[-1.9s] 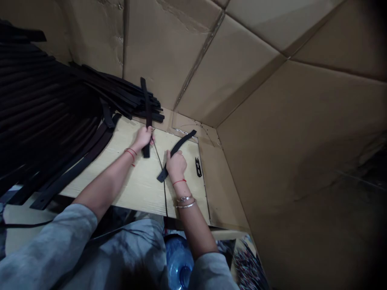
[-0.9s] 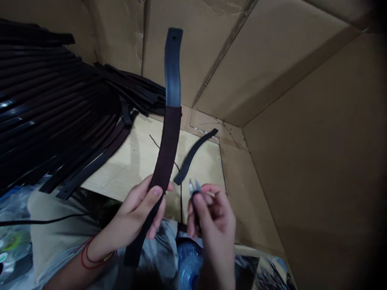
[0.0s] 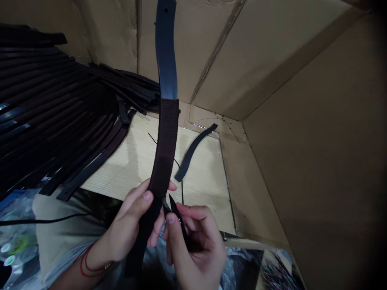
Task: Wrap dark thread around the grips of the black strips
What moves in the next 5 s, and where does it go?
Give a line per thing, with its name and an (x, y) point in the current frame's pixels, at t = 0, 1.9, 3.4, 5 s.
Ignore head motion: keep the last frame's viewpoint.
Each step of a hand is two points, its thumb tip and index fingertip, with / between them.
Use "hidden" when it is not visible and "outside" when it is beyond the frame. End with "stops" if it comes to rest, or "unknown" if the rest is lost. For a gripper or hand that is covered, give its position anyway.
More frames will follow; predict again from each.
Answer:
black curved strip with thread-wrapped grip: (166, 149) (180, 159) (174, 160) (170, 166)
small black thread snips: (177, 217) (186, 231) (181, 228) (180, 239)
left hand: (153, 186)/(171, 188) (167, 207)/(178, 206) (153, 207)/(168, 201) (153, 213)/(167, 209)
right hand: (173, 211)/(173, 213) (174, 221)/(190, 257) (171, 216)/(184, 247) (167, 222)/(177, 252)

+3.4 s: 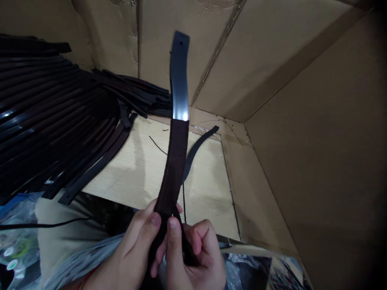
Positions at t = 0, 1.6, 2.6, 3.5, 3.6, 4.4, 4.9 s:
black curved strip with thread-wrapped grip: (175, 164) (171, 170) (129, 157) (43, 95) (51, 102) hidden hidden
small black thread snips: (183, 234) (183, 252) (103, 189) (50, 95) (56, 96) (117, 156) (223, 174)
left hand: (154, 212)/(169, 206) (153, 218)/(168, 213) (128, 177)/(135, 204) outside outside (38, 100)/(41, 103) (154, 144)/(155, 139)
right hand: (172, 221)/(186, 254) (168, 228)/(178, 259) (118, 170)/(127, 180) (47, 99)/(52, 103) (53, 101)/(58, 103) (133, 157)/(137, 154) (222, 175)/(221, 171)

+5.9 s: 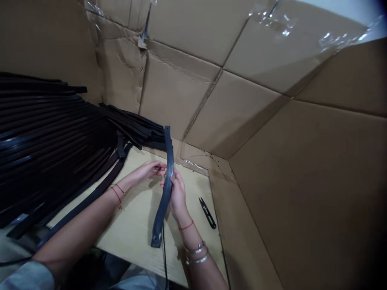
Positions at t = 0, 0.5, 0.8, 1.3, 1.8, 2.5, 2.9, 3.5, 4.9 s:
black curved strip: (168, 184) (154, 181) (153, 189) (159, 188) (158, 187) (161, 191) (164, 190) (165, 193) (166, 289)
long dark thread: (164, 238) (157, 221) (163, 218) (181, 213) (178, 208) (181, 211) (185, 212) (188, 214) (219, 219)
left hand: (164, 162)/(168, 167) (164, 164)/(167, 170) (168, 173)/(169, 180) (170, 183)/(181, 176) (169, 171)/(180, 187) (171, 178)/(176, 194) (174, 180)/(175, 193) (175, 181)/(174, 193) (168, 277)/(174, 252)
right hand: (171, 176)/(168, 167) (178, 171)/(176, 170) (169, 172)/(165, 174) (194, 166)/(191, 174) (179, 172)/(178, 178) (176, 178)/(173, 182) (176, 178)/(174, 181) (176, 178)/(174, 181) (223, 216)/(222, 214)

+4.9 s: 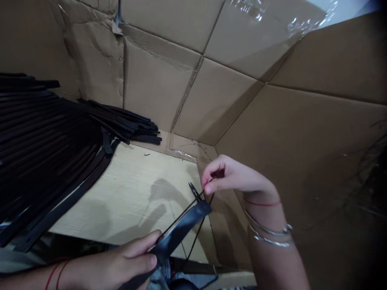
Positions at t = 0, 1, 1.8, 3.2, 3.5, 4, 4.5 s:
black curved strip: (154, 258) (125, 215) (123, 228) (123, 243) (133, 231) (124, 241) (129, 239)
long dark thread: (200, 196) (150, 251) (141, 203) (148, 215) (156, 254) (146, 217) (150, 248)
left hand: (160, 250)/(166, 231) (137, 205)/(140, 198) (137, 199)/(133, 206) (138, 207)/(137, 223) (148, 204)/(147, 224) (137, 206)/(135, 245) (144, 205)/(143, 238)
right hand: (204, 193)/(204, 192) (135, 203)/(135, 219) (144, 200)/(134, 205) (149, 212)/(145, 200) (146, 208)/(142, 199) (145, 213)/(136, 208) (155, 212)/(150, 214)

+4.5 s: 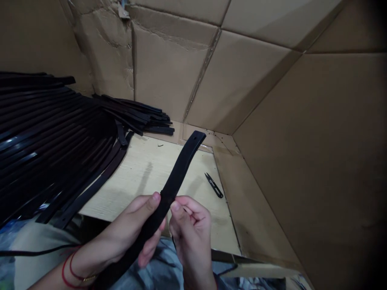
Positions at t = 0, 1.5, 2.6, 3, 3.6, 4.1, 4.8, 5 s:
black curved strip: (151, 226) (151, 229) (165, 204) (156, 222) (163, 225) (168, 211) (178, 211) (181, 212)
long dark thread: (172, 235) (171, 208) (177, 199) (179, 209) (180, 208) (176, 200) (182, 246) (182, 248)
left hand: (163, 193)/(164, 226) (160, 197)/(160, 231) (171, 198)/(178, 212) (161, 195)/(166, 227) (166, 202)/(175, 224) (163, 199)/(168, 202) (167, 213)/(175, 206) (171, 222)/(182, 204)
right hand: (175, 200)/(170, 203) (171, 205)/(162, 196) (169, 197)/(162, 191) (173, 206)/(169, 206) (180, 210)/(166, 198) (175, 205)/(168, 192) (193, 197)/(180, 189) (187, 199)/(180, 190)

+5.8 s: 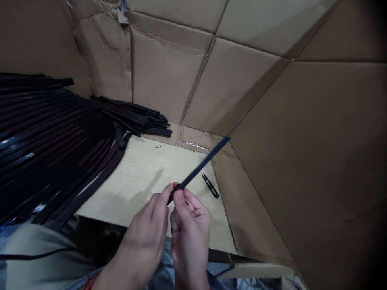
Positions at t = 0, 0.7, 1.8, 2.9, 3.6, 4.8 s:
black curved strip: (170, 200) (157, 204) (162, 208) (160, 208) (166, 201) (171, 207)
long dark thread: (178, 189) (167, 193) (174, 236) (180, 244) (178, 246) (182, 240)
left hand: (167, 210)/(175, 186) (159, 198)/(164, 194) unknown
right hand: (174, 188)/(174, 193) (172, 193)/(169, 200) (173, 196)/(163, 193) (169, 193)/(160, 197) (171, 197)/(164, 196) (181, 194)/(168, 192)

